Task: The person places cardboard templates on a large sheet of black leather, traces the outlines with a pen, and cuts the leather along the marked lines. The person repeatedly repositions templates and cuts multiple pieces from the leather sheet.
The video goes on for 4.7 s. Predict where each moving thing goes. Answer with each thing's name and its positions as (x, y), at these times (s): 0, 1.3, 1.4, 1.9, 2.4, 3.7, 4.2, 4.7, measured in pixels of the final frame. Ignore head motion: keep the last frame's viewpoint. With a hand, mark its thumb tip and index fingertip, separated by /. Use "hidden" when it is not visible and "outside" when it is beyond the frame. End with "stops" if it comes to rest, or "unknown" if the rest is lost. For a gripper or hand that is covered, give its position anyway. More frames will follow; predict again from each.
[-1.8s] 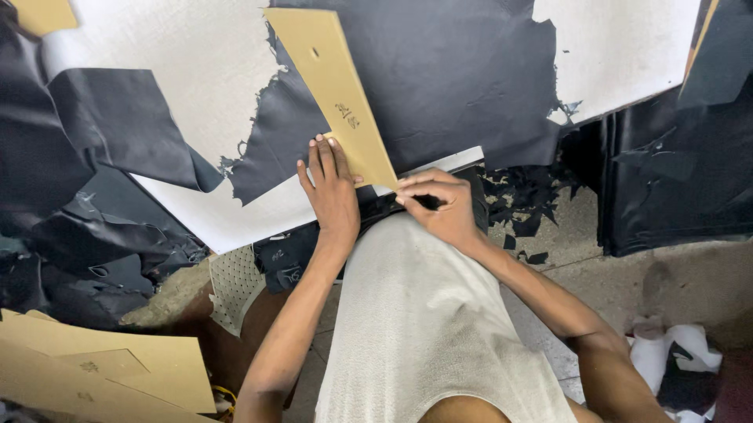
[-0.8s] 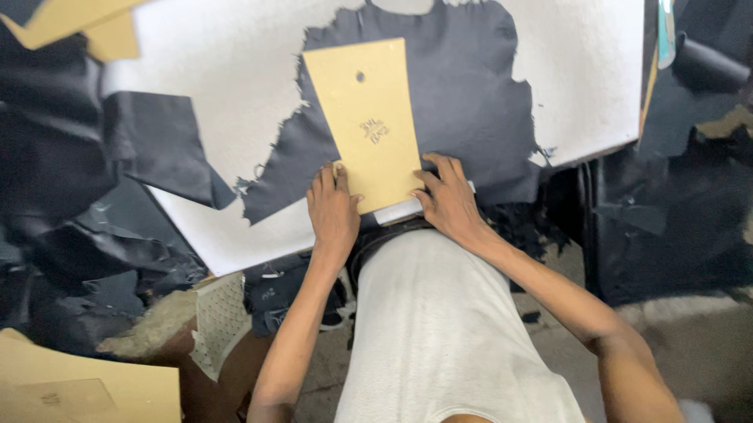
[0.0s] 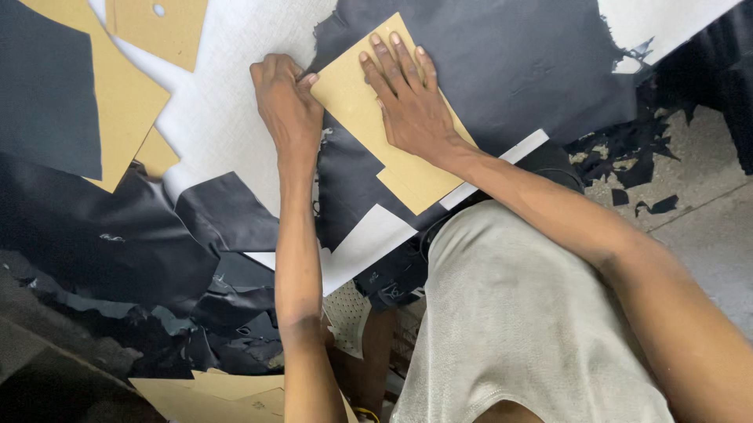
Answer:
large tan cardboard template marked 3XL: (391, 115) (389, 115) (387, 111) (392, 120) (402, 133) (409, 140) (410, 129) (398, 150)
left hand: (309, 75)/(300, 77) (288, 90)/(296, 100) (282, 84)/(293, 99) (298, 76)/(286, 83) (331, 118)/(321, 99) (337, 124)/(324, 100) (346, 124)/(336, 98) (364, 135)/(343, 114)
right hand: (382, 102)/(370, 55) (386, 102)/(369, 55) (385, 102)/(370, 54) (386, 103)/(375, 52) (480, 185)/(470, 164) (488, 190)/(475, 167) (522, 145)/(512, 128) outside

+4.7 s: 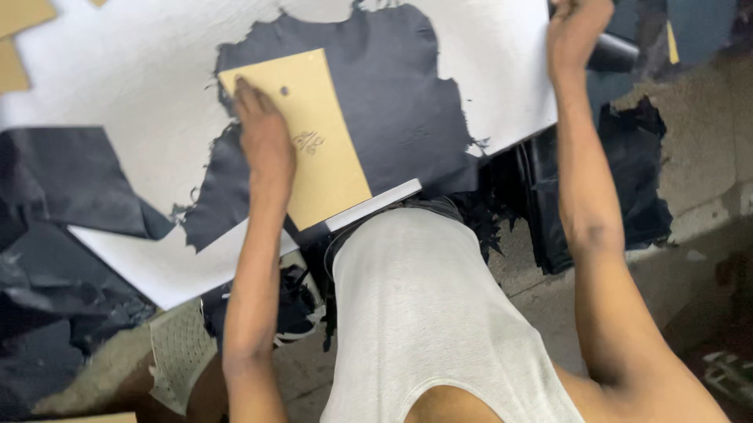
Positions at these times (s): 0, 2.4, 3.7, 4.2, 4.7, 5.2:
large tan cardboard template marked 3XL: (301, 135) (352, 130) (274, 104) (277, 110) (287, 119) (280, 112)
teal pen-shaped cutting knife: hidden hidden (244, 145) (243, 153) (221, 99) (241, 108)
left hand: (269, 109)/(252, 76) (348, 116)/(333, 97) (332, 175)/(271, 160) (324, 171)/(266, 157) (329, 181)/(273, 159) (324, 182)/(266, 160)
right hand: (568, 3)/(568, 10) (360, 77)/(372, 86) (256, 143)/(237, 137) (263, 153)/(238, 152) (254, 133)/(232, 142) outside

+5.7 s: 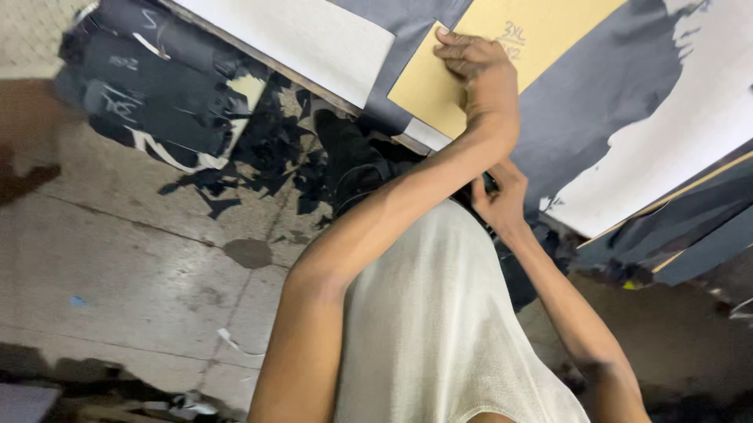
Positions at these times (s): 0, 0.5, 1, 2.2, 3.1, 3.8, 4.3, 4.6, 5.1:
large tan cardboard template marked 3XL: (512, 35) (464, 81) (440, 58) hidden hidden outside stops
teal pen-shaped cutting knife: (424, 21) (424, 43) hidden (426, 109) (500, 135) (507, 144) (540, 168) (538, 167) (561, 135)
notched black leather panel: hidden hidden hidden hidden (457, 48) (505, 76) (512, 99) (498, 88) (550, 45)
glossy black leather panel: outside outside outside outside outside outside outside outside (508, 136)
left hand: (449, 69)/(453, 34) (449, 80)/(466, 52) (452, 79)/(469, 56) unknown
right hand: (474, 168)/(476, 155) (425, 40)/(428, 30) (384, 48)/(390, 35) (448, 134)/(442, 103) (462, 135)/(488, 140) (494, 140)/(502, 151) (538, 159)/(530, 156) (551, 155)/(519, 152) (561, 125)/(538, 141)

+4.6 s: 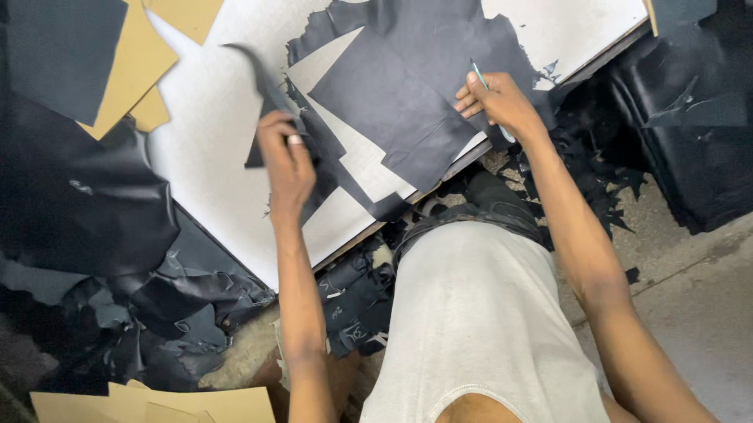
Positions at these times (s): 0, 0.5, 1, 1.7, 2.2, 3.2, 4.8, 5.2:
teal pen-shaped cutting knife: (484, 85) (441, 68) (376, 117) outside outside (388, 152) (440, 91) (371, 181)
notched black leather panel: (388, 106) (360, 65) (340, 88) outside outside hidden hidden hidden
glossy black leather panel: (273, 112) (401, 133) (381, 148) outside outside hidden hidden hidden
ragged triangular black leather offcut: hidden hidden hidden (301, 166) (301, 166) (301, 166) (329, 130) (257, 176)
narrow black leather strip: hidden hidden hidden hidden hidden (393, 208) (376, 157) (364, 160)
left hand: (292, 148)/(294, 144) (410, 165)/(417, 168) (375, 188)/(373, 176) (390, 165)/(362, 160) (381, 182)/(366, 174) (371, 213)/(377, 212) (295, 139)/(291, 141) (246, 169)/(234, 169)
right hand: (469, 73)/(460, 98) (421, 74)/(441, 88) (372, 127)/(377, 102) outside outside (400, 160)/(380, 150) (435, 103)/(430, 94) (372, 182)/(363, 167)

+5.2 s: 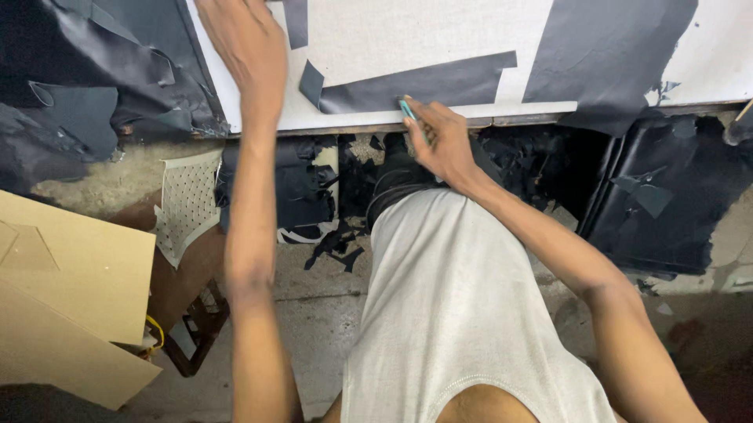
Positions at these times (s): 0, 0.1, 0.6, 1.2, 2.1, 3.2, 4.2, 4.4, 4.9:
teal pen-shaped cutting knife: (409, 114) (383, 105) (335, 73) (423, 82) (565, 41) (506, 78) outside (502, 20) outside
ragged triangular black leather offcut: (292, 16) outside outside outside outside outside outside outside (252, 3)
narrow black leather strip: (412, 85) (411, 76) (395, 62) (416, 62) (417, 61) (424, 83) hidden hidden hidden
left hand: outside (298, 39)/(289, 29) (326, 65)/(307, 75) (332, 104)/(337, 97) (350, 85)/(367, 69) (459, 74)/(459, 64) (451, 117)/(445, 96) (458, 135)/(471, 127) (189, 20)/(159, 2)
right hand: (411, 116)/(409, 93) (381, 109)/(380, 84) (340, 99)/(337, 74) (400, 107)/(365, 85) (515, 73)/(490, 49) (496, 92)/(503, 71) outside (489, 12)/(477, 22) outside

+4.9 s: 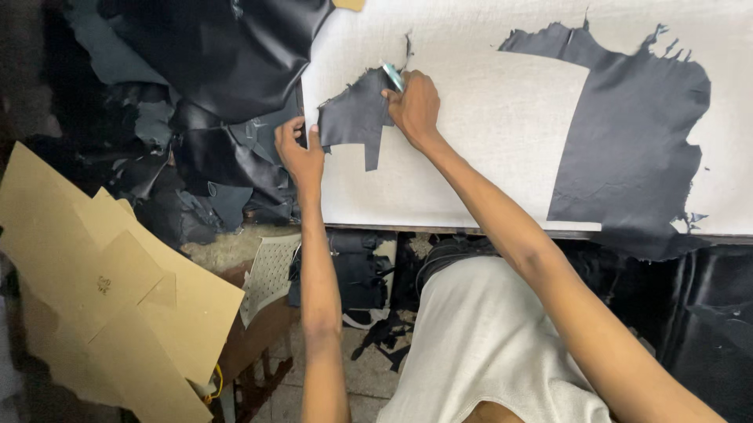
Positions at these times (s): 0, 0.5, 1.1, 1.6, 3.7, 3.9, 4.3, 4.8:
teal pen-shaped cutting knife: (394, 79) (524, 92) (537, 98) (542, 89) hidden hidden (529, 137) (513, 134)
ragged triangular black leather offcut: (356, 115) (485, 129) (493, 132) (477, 128) (474, 142) (469, 145) (486, 124) (486, 124)
small rectangular cardboard template: hidden hidden hidden hidden hidden hidden (468, 137) (451, 131)
left hand: (319, 125)/(305, 115) (457, 156)/(443, 133) (494, 145)/(485, 117) (432, 98)/(426, 121) (437, 159)/(434, 131) (420, 168)/(420, 146) (413, 168)/(409, 144) (407, 164)/(402, 143)
right hand: (383, 89)/(404, 83) (510, 103)/(523, 105) (515, 91)/(535, 104) (530, 87)/(540, 104) unknown

